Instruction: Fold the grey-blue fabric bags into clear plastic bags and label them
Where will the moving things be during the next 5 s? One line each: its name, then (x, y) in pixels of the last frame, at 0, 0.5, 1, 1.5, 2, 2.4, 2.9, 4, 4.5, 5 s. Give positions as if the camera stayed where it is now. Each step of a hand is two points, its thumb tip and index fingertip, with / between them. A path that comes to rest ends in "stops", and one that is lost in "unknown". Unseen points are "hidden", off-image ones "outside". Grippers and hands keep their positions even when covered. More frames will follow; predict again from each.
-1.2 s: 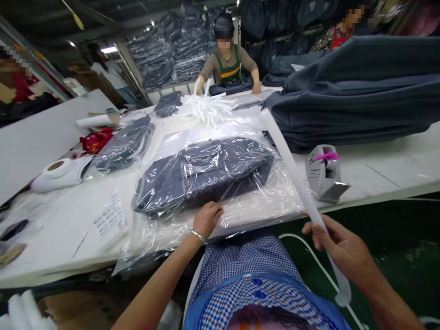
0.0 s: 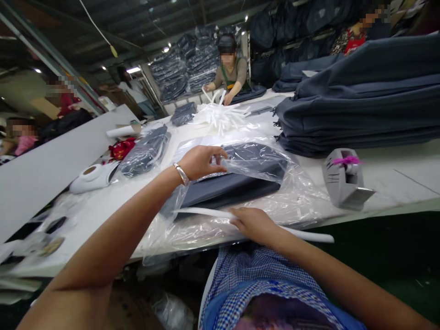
white foam strip: (253, 222) (216, 199) hidden hidden hidden hidden hidden hidden hidden hidden
grey-blue fabric bag in clear plastic bag: (223, 179) (219, 178) (217, 182) (216, 182) (218, 182) (219, 185) (210, 186) (228, 180) (222, 185) (220, 184)
left hand: (226, 172)/(226, 160) (227, 178)/(227, 177) (246, 221)/(247, 223) (237, 218)/(241, 222) (241, 223)/(244, 224) (195, 193)/(193, 181) (194, 202)/(193, 187) (188, 213)/(197, 200) (189, 213)/(194, 202) (192, 206)/(191, 194)
right hand: (232, 220)/(229, 212) (221, 199)/(216, 197) (222, 203)/(218, 200) (231, 213)/(223, 203) (241, 171)/(240, 159) (251, 176)/(250, 163) (267, 180)/(267, 168) (271, 180)/(271, 167) (249, 181)/(246, 169) (254, 188)/(250, 176)

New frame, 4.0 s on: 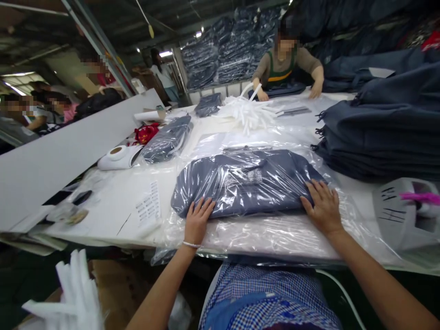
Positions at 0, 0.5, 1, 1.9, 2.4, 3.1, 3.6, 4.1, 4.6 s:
grey-blue fabric bag in clear plastic bag: (247, 185) (241, 187) (239, 187) (242, 187) (240, 186) (239, 185) (238, 186) (241, 185) (245, 185)
left hand: (204, 215)/(215, 203) (206, 217)/(212, 206) (208, 209)/(210, 196) (211, 208)/(214, 196) (210, 208)/(214, 197) (210, 211)/(228, 205) (237, 221)/(239, 213) (234, 230)/(232, 208) (184, 230)/(192, 221)
right hand: (304, 199)/(307, 184) (276, 194)/(274, 180) (281, 203)/(278, 189) (294, 251)/(281, 240) (296, 230)/(285, 228) (293, 226)/(285, 225) (289, 216)/(282, 215) (266, 190)/(270, 193) (267, 191)/(270, 194)

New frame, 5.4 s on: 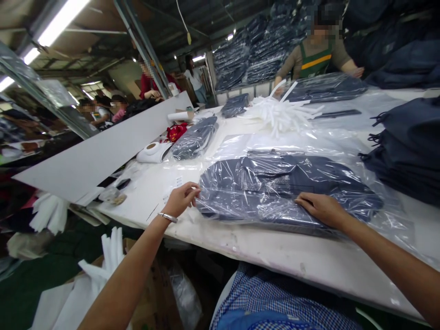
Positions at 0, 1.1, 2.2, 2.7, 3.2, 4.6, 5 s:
grey-blue fabric bag in clear plastic bag: (276, 189) (273, 192) (273, 191) (272, 189) (259, 192) (253, 190) (252, 189)
left hand: (199, 190)/(200, 192) (214, 208)/(213, 209) (214, 196)/(205, 198) (243, 203)/(244, 199) (271, 211)/(268, 201) (268, 214)/(267, 202) (267, 214)/(266, 202)
right hand: (297, 200)/(299, 204) (307, 201)/(303, 201) (294, 197)/(308, 207) (295, 197)/(306, 206) (330, 221)/(331, 196) (357, 198)/(360, 200) (355, 194)/(370, 202)

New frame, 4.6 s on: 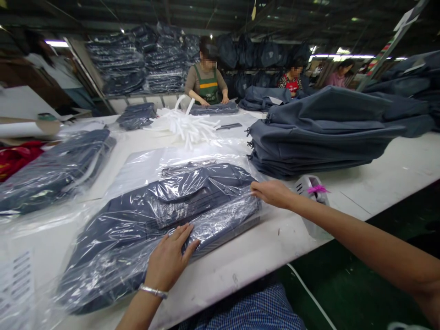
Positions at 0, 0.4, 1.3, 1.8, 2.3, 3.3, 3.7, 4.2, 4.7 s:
grey-blue fabric bag in clear plastic bag: (172, 222) (172, 219) (167, 213) (169, 212) (169, 210) (170, 218) (169, 218) (172, 218) (172, 209)
right hand: (252, 194)/(254, 194) (251, 189)/(260, 191) (306, 199)/(304, 192) (344, 210)/(338, 210) (338, 240)/(334, 239) (250, 193)/(254, 190) (248, 191)/(253, 185) (248, 173)/(257, 174) (339, 211)/(336, 214)

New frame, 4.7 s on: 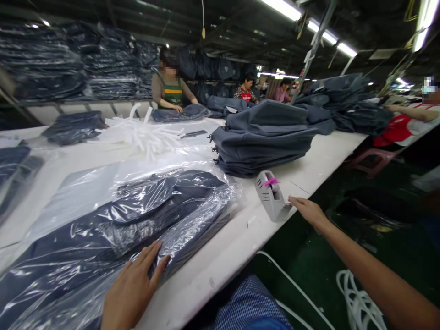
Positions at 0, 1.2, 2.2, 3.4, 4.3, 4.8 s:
grey-blue fabric bag in clear plastic bag: (134, 231) hidden (164, 227) (157, 224) (163, 223) (168, 222)
right hand: (289, 197)/(288, 199) (303, 225)/(301, 225) (97, 291)/(107, 282) (82, 294)/(88, 287) (82, 290)/(89, 282) (83, 274)/(91, 258)

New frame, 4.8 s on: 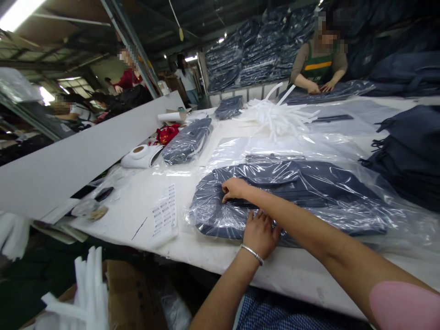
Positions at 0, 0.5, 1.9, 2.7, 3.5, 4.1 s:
grey-blue fabric bag in clear plastic bag: (282, 200) (287, 200) (300, 193) (307, 239) (313, 225) (302, 217)
left hand: (280, 226)/(276, 215) (277, 226)/(273, 214) (268, 200)/(275, 187) (236, 215)/(244, 212) (213, 187)/(205, 179) (163, 225)/(162, 219)
right hand: (224, 198)/(228, 192) (232, 201)/(224, 200) unknown

